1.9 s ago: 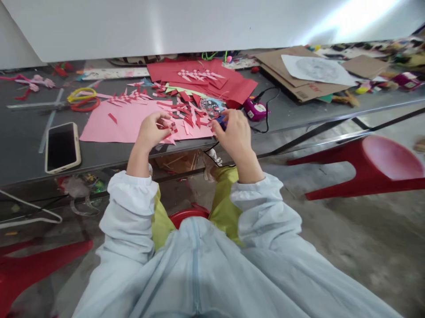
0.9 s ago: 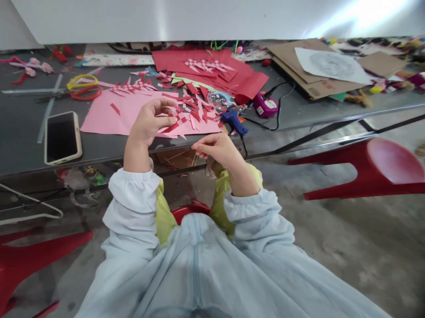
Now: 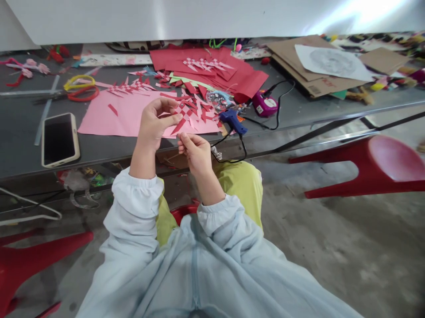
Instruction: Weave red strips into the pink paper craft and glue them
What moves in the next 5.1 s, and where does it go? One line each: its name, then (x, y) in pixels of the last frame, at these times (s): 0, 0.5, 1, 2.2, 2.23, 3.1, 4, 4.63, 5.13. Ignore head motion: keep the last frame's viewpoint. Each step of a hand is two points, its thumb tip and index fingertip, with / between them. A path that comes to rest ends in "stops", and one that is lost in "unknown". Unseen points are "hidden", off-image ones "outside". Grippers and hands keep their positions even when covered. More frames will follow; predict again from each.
small red and pink woven paper piece: (185, 116) (187, 115) (191, 117) (187, 114) (187, 114) (187, 116) (206, 126) (218, 124) (208, 115)
left hand: (180, 121)/(176, 107) (182, 121)/(177, 108) (184, 125)/(180, 110) (182, 123)/(178, 110) (181, 123)/(178, 110) (183, 122)/(177, 111) (202, 129)/(195, 134) (193, 144)/(190, 146) (190, 154)/(185, 157)
right hand: (178, 132)/(178, 137) (184, 131)/(183, 134) (194, 129)/(193, 131) (188, 161)/(190, 161) (188, 160)/(191, 163) (173, 160)/(178, 163) (204, 131)/(204, 139) (219, 128)/(218, 138) (212, 119)/(213, 129)

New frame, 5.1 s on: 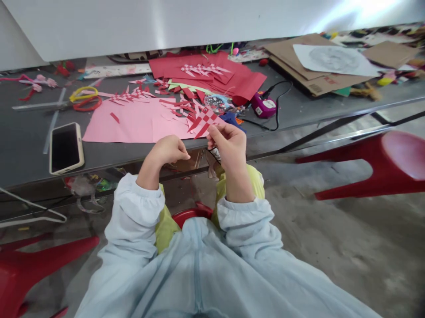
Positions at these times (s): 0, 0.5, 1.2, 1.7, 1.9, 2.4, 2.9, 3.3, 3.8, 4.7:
small red and pink woven paper piece: (205, 120) (178, 99) (191, 82) (192, 75) (189, 79) (186, 84) (212, 76) (218, 93) (175, 113) (199, 120)
long red and pink woven paper chain: (130, 96) (130, 96) (130, 96) (130, 93) (130, 92) (131, 88) (172, 80) (186, 119) (175, 122) (171, 124)
left hand: (190, 158)/(185, 161) (167, 139)/(168, 133) (115, 110)/(115, 108) unknown
right hand: (208, 124)/(211, 133) (185, 104)/(189, 109) (201, 83)/(204, 93) (203, 76)/(204, 84) (198, 78)/(201, 86) (195, 83)/(197, 91) (224, 77)/(223, 84) (226, 94)/(229, 100) (184, 111)/(188, 117) (204, 119)/(208, 124)

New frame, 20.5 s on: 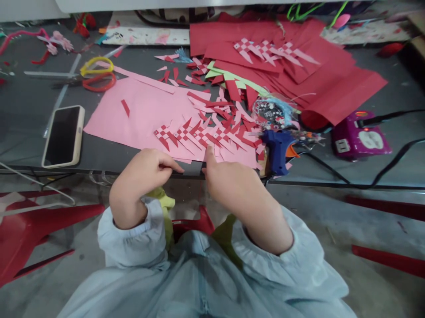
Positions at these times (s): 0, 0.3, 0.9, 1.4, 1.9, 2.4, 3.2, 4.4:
small red and pink woven paper piece: (219, 136) (219, 136) (219, 136) (219, 136) hidden hidden (233, 135) (227, 133)
long red and pink woven paper chain: (184, 135) (184, 135) (184, 134) (181, 136) (195, 135) (194, 143) (202, 134) (197, 132)
left hand: (165, 171)/(183, 174) (159, 157)/(171, 158) (160, 138)/(159, 124) (156, 137)/(158, 130) (168, 135)/(169, 141) (169, 134)/(175, 120) (180, 136)/(178, 124) (163, 132)/(171, 128)
right hand: (209, 170)/(211, 145) (209, 171)/(209, 146) (211, 165)/(207, 144) (216, 161)/(209, 163) (221, 110)/(197, 146) (190, 150)/(203, 155) (247, 121)/(244, 129) (254, 116)/(235, 110)

